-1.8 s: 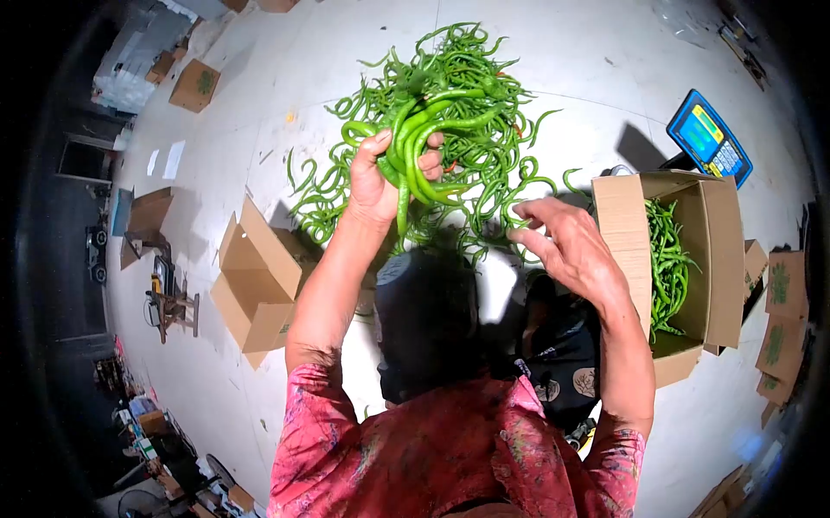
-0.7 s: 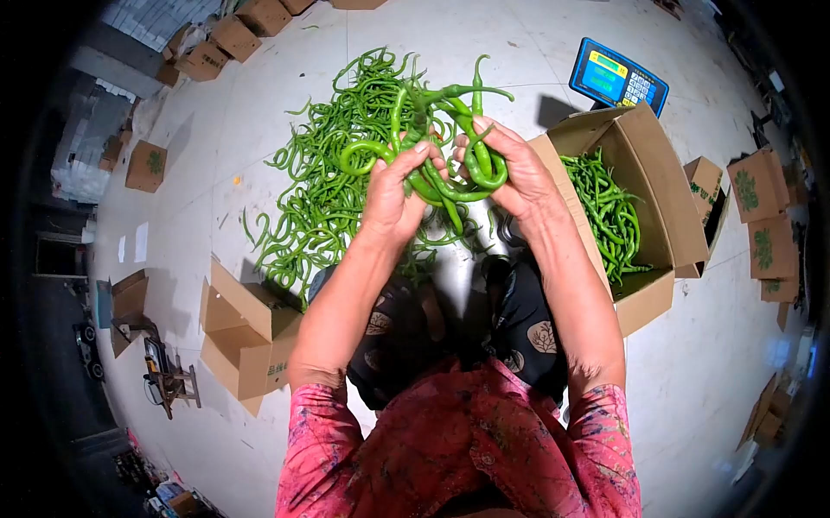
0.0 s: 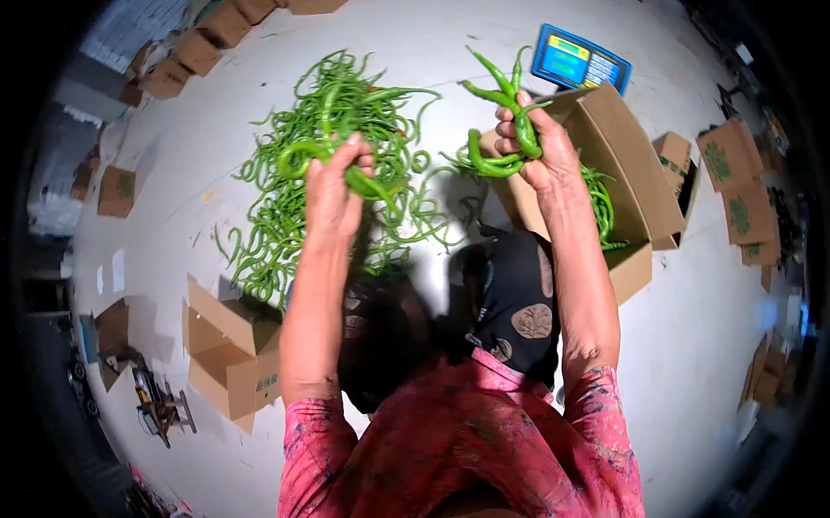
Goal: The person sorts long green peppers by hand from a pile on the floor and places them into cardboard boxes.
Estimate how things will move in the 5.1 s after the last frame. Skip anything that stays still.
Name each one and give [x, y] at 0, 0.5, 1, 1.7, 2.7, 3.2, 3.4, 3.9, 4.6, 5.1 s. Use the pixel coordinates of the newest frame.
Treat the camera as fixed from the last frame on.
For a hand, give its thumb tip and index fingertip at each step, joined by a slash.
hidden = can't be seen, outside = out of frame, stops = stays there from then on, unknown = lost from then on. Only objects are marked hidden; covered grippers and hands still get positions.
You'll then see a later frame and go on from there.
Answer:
bunch of curly green peppers: [335, 153] [376, 151] [423, 154] [481, 173] [507, 160] [608, 192] [641, 171] hidden hidden hidden
left hand: [354, 139]/[357, 135] [396, 137]/[397, 134] [439, 158]/[442, 143] [400, 146]/[406, 133] [410, 142]/[434, 133] [460, 172]/[464, 161] [461, 168]/[464, 160] [459, 169]/[460, 157] [340, 304]/[330, 294] [361, 302]/[351, 279]
right hand: [525, 93]/[512, 99] [587, 140]/[577, 145] [471, 151]/[459, 149] [501, 110]/[468, 108] [504, 127]/[496, 118] [604, 213]/[604, 196] [621, 190]/[625, 169] [614, 222]/[625, 215] [516, 200]/[509, 175] [403, 248]/[390, 226]

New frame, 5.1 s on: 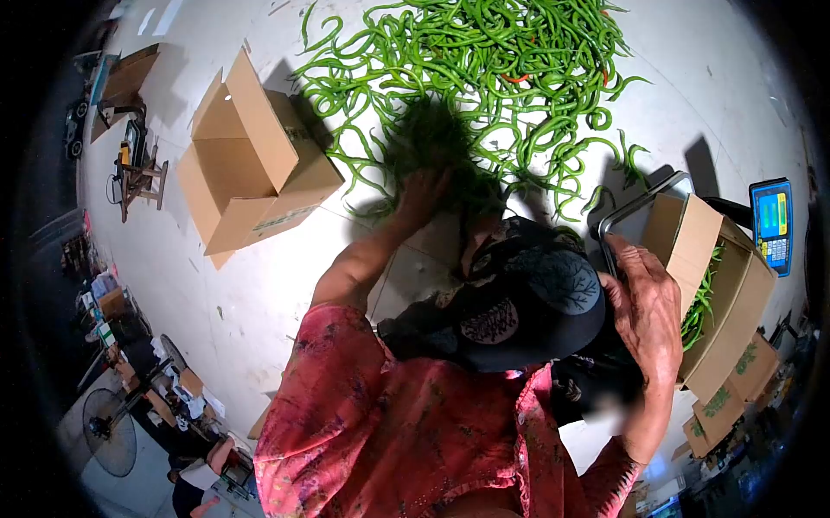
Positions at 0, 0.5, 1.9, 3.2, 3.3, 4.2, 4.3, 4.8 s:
bunch of long green peppers: hidden hidden [522, 99] [567, 48] [584, 32] [778, 157] [779, 178] [748, 151]
left hand: [437, 196]/[449, 170] [444, 196]/[452, 164] [534, 133]/[554, 97] [559, 81]/[565, 62] [580, 75]/[585, 53] unknown
right hand: [609, 279]/[617, 240] [622, 266]/[632, 229] [632, 277]/[643, 232] [653, 277]/[668, 240] [656, 274]/[671, 239] [657, 312]/[669, 213] [669, 310]/[656, 242] [689, 304]/[667, 269]

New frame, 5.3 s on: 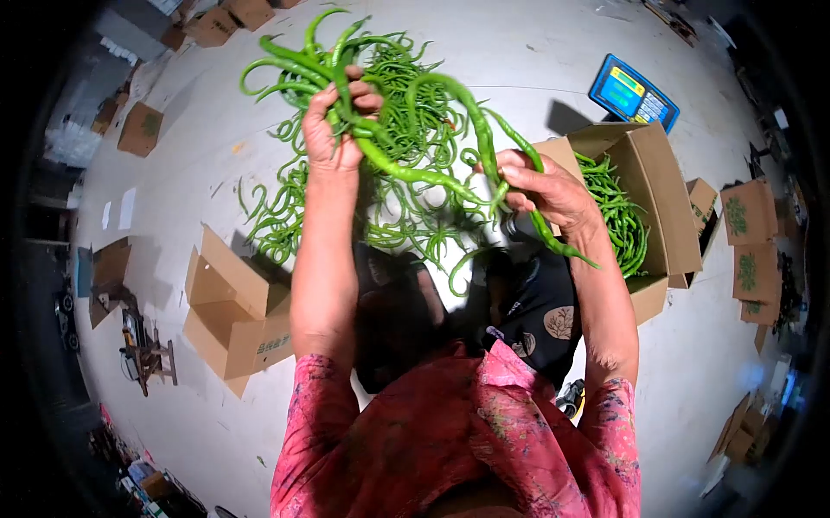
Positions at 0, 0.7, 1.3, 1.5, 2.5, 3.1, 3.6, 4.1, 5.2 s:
bunch of long green peppers: [337, 88] [407, 84] [483, 118] [481, 120] [491, 113] [450, 116] [496, 115] [524, 122] [556, 132]
left hand: [325, 95]/[345, 72] [399, 118]/[436, 73] [489, 157]/[496, 132] [493, 142]/[495, 120] [479, 121]/[465, 88] [442, 103]/[444, 86] [491, 113]/[489, 100] [521, 120]/[517, 102] [532, 154]/[534, 138]
right hand: [504, 170]/[484, 170] [616, 197]/[625, 183] [484, 119]/[476, 103] [494, 116]/[481, 107] [523, 126]/[514, 109] [659, 169]/[651, 156] [608, 207]/[623, 185] [594, 185]/[596, 164] [588, 127]/[575, 122]

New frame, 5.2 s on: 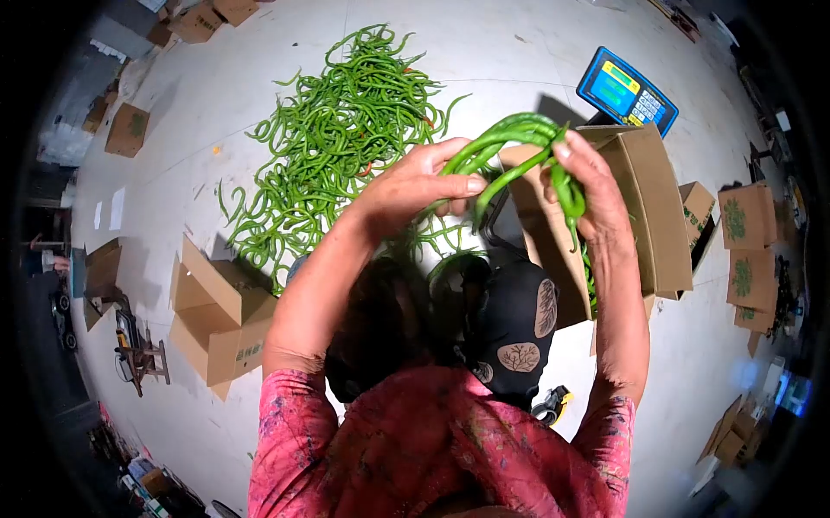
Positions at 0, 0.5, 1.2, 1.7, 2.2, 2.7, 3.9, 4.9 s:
empty open cardboard box: [218, 315] [218, 315] [218, 315] [218, 315] [218, 315] [218, 315] [213, 313] [194, 151]
bunch of long green peppers: [519, 149] [673, 203] hidden hidden hidden hidden hidden hidden
single long green pepper: hidden hidden [566, 249] [549, 240] stops
left hand: [484, 180]/[493, 154] [440, 114]/[460, 94] [449, 187]/[456, 163] [364, 150]/[355, 133] [374, 120]/[363, 93] [384, 120]/[371, 100] [249, 301]/[243, 310] [223, 162]/[218, 157]
right hand: [558, 143]/[545, 134] [691, 222]/[690, 209] [562, 259]/[574, 227] [504, 270]/[510, 248] [497, 251]/[509, 240] [496, 217]/[503, 204] [488, 242]/[494, 235] [470, 197]/[472, 196]

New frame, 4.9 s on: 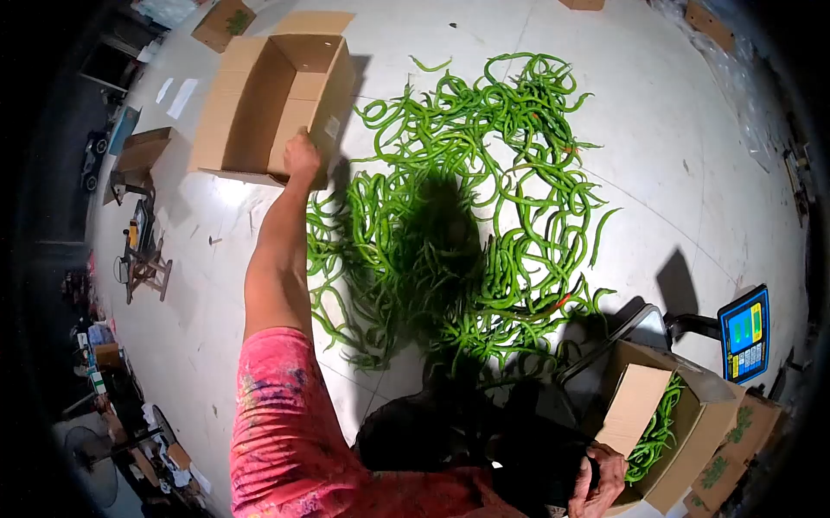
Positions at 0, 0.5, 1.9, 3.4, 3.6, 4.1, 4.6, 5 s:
empty open cardboard box: [279, 104] [301, 89] [395, 48] [346, 106] [187, 206] [196, 287] [218, 209] [254, 241]
left hand: [310, 145]/[306, 134] [334, 125]/[327, 119] [391, 111]/[401, 90] [315, 198]/[335, 174] [212, 277]/[208, 255] [226, 311]/[219, 302] [251, 252]/[247, 235] [259, 309]/[261, 292]
right hand: [591, 458]/[593, 451] [592, 423]/[594, 415] [603, 417]/[609, 405] [569, 503]/[579, 492] [563, 517]/[572, 505] [561, 498]/[568, 486] [551, 484]/[562, 472] [559, 492]/[568, 478]

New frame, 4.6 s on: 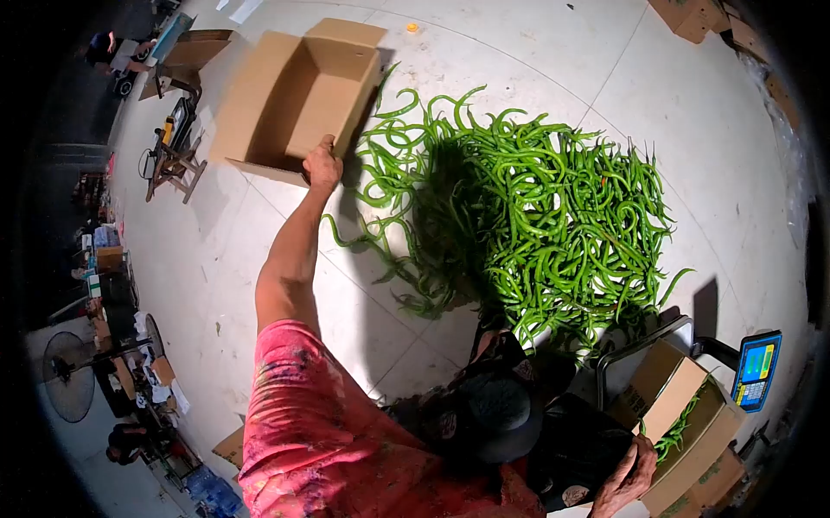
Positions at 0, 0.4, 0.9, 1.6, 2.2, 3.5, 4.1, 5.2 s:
empty open cardboard box: [301, 104] [348, 142] [254, 256] [252, 273] stops
bunch of long green peppers: hidden hidden hidden hidden hidden [650, 289] [723, 335] [693, 405]
left hand: [330, 157]/[332, 138] [336, 218]/[345, 200] [253, 284]/[249, 274] unknown
right hand: [635, 445]/[640, 436] [635, 455]/[638, 445] [634, 466]/[637, 457] unknown

